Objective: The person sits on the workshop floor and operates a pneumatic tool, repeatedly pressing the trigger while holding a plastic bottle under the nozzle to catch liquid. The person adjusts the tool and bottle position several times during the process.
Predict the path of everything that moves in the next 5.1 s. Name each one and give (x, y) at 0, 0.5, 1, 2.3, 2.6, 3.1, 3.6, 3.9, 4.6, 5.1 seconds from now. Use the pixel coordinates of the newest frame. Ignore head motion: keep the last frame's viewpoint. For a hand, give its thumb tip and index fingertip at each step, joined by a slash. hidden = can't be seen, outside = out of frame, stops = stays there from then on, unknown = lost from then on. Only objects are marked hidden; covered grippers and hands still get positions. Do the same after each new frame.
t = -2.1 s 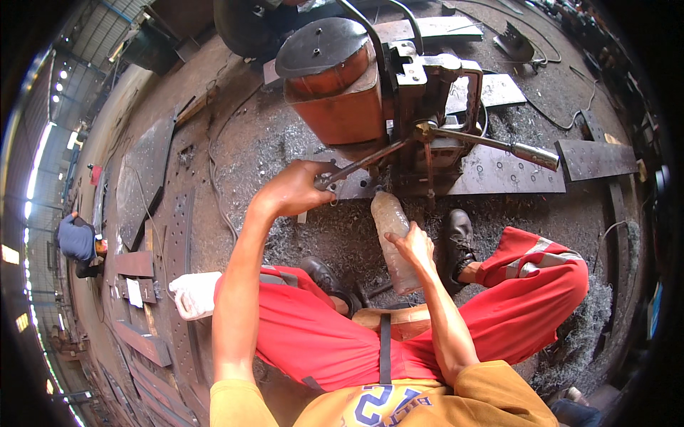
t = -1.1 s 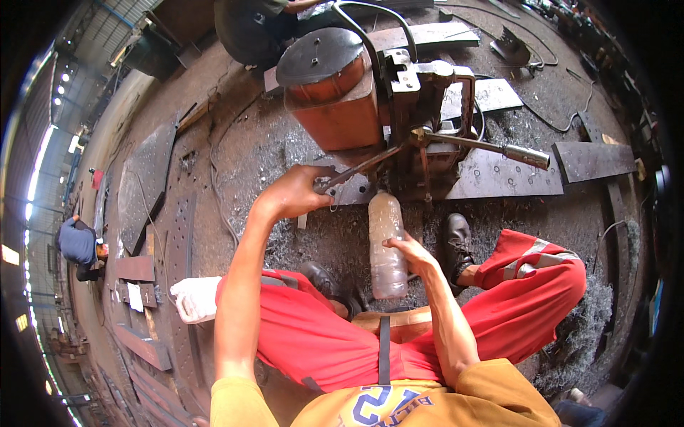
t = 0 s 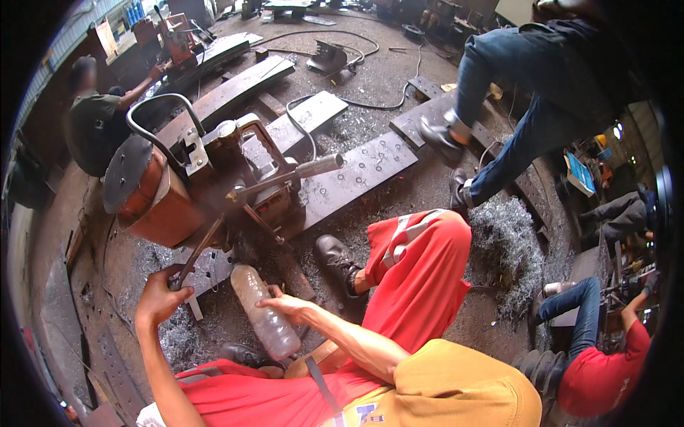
clear plastic bottle with blue cap: (264, 312) (267, 326) (275, 312) (286, 313) (285, 313) (298, 311) (290, 301) (286, 308) stops
right hand: (257, 303)/(266, 286) (261, 315)/(256, 322) (266, 308)/(272, 297) (273, 306)/(284, 295) (272, 307)/(285, 294) (279, 303)/(298, 301) (275, 293)/(293, 280) (272, 304)/(287, 283) stops

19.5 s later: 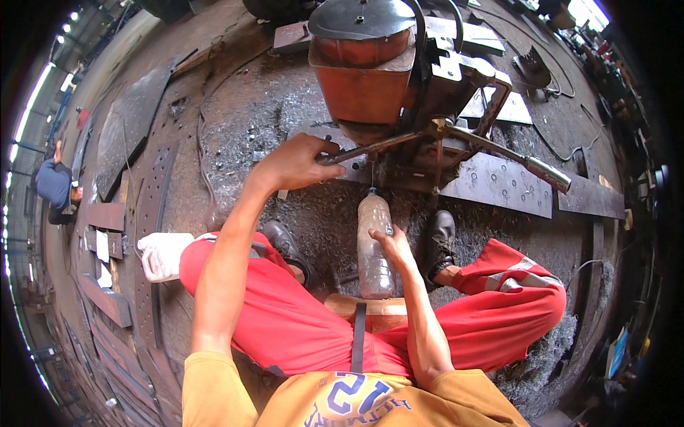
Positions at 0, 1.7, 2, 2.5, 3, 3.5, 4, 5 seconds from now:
clear plastic bottle with blue cap: (375, 244) (373, 247) (373, 244) (373, 244) (374, 244) (373, 244) (344, 228) (342, 240)
right hand: (373, 233)/(390, 226) (371, 235)/(390, 229) (371, 234)/(389, 227) (371, 233)/(390, 226) (372, 233)/(391, 226) (371, 233)/(389, 225) (346, 245)/(356, 212) (273, 373)/(255, 356)

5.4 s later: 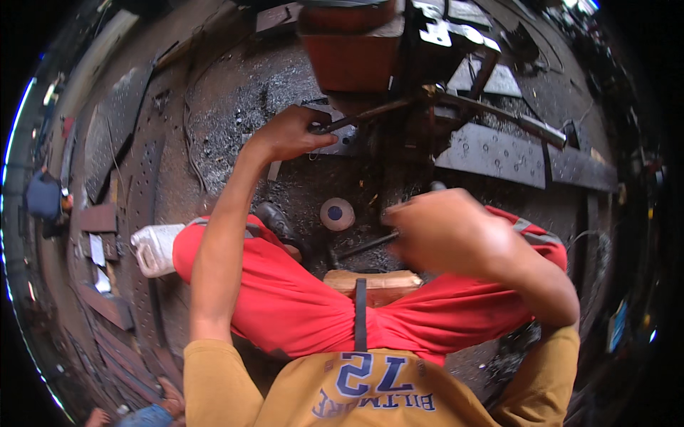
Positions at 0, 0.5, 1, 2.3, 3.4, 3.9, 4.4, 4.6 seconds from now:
right hand: (402, 241)/(409, 226) (564, 119)/(543, 94) (568, 116)/(551, 142) (549, 105)/(537, 142) (546, 103)/(536, 140) (550, 104)/(536, 136) (563, 105)/(552, 138) (565, 105)/(554, 138)

